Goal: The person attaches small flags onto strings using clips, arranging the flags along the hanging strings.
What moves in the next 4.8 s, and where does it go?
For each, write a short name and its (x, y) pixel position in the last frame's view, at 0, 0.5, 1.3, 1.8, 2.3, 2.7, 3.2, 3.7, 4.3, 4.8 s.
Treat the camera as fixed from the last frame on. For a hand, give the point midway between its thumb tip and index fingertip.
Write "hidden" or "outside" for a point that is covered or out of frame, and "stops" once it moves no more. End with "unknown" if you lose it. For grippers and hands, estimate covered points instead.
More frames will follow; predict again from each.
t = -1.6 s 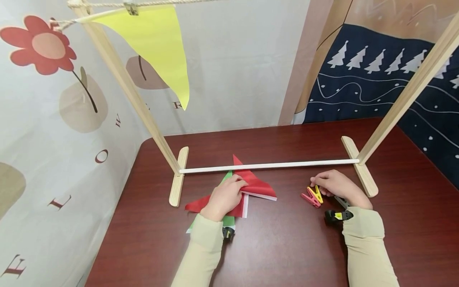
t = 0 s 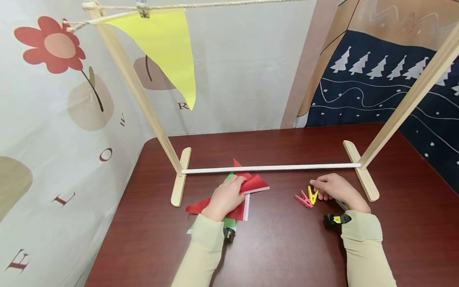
red triangular flag: (250, 181) (249, 179) (249, 178) (252, 177) (254, 176) (270, 187) stops
left hand: (239, 187) (236, 183) (237, 186) (238, 181) (237, 180) (245, 187) (261, 202) (262, 206) (258, 204) (254, 201)

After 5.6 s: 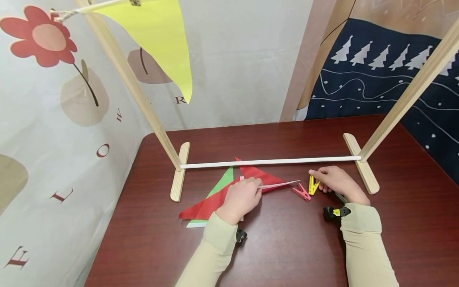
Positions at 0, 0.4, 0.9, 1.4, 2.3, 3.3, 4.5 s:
red triangular flag: (264, 178) (263, 178) (262, 178) (262, 178) (264, 173) (259, 169) (249, 158)
yellow clothespin: (313, 186) (313, 187) (314, 179) (310, 173) (310, 170) (314, 159) (314, 149)
left hand: (253, 192) (253, 187) (253, 187) (250, 183) (247, 175) (240, 169) (230, 159)
right hand: (309, 180) (307, 181) (310, 174) (309, 171) (309, 167) (314, 156) (319, 153)

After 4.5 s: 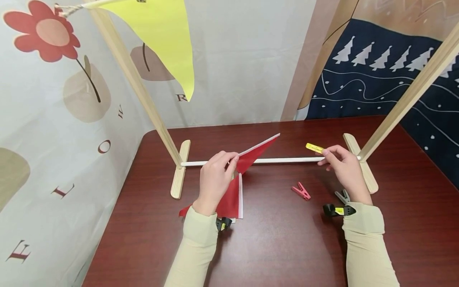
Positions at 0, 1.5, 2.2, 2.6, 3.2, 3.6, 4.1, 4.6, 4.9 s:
red triangular flag: (250, 156) (233, 153) (231, 155) (228, 154) (222, 150) (224, 145) (223, 137) (217, 114) (215, 106)
yellow clothespin: (315, 148) (315, 141) (313, 141) (310, 135) (328, 119) (328, 111) (336, 96) (331, 82) (325, 69)
left hand: (232, 157) (207, 148) (208, 151) (205, 150) (197, 150) (200, 144) (197, 130) (185, 108) (182, 97)
right hand: (319, 153) (316, 147) (316, 140) (312, 139) (331, 123) (330, 117) (340, 101) (337, 87) (332, 74)

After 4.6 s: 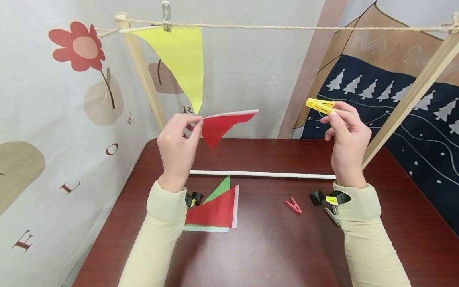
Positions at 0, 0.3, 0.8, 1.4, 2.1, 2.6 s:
red triangular flag: (222, 126) (221, 119) (217, 106) (223, 93) (231, 77) (230, 67)
yellow clothespin: (320, 106) (315, 95) (310, 83) (293, 64) (282, 45) (278, 34)
left hand: (195, 120) (193, 110) (190, 93) (198, 72) (201, 52) (199, 41)
right hand: (325, 110) (321, 99) (318, 83) (300, 63) (292, 44) (286, 31)

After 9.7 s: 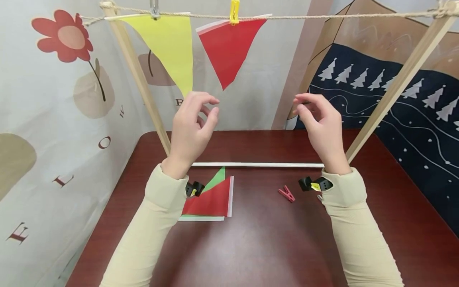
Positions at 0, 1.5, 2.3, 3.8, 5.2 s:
left hand: (210, 105) (198, 148) (201, 152) (218, 182) (223, 195)
right hand: (292, 100) (301, 147) (297, 153) (284, 169) (275, 180)

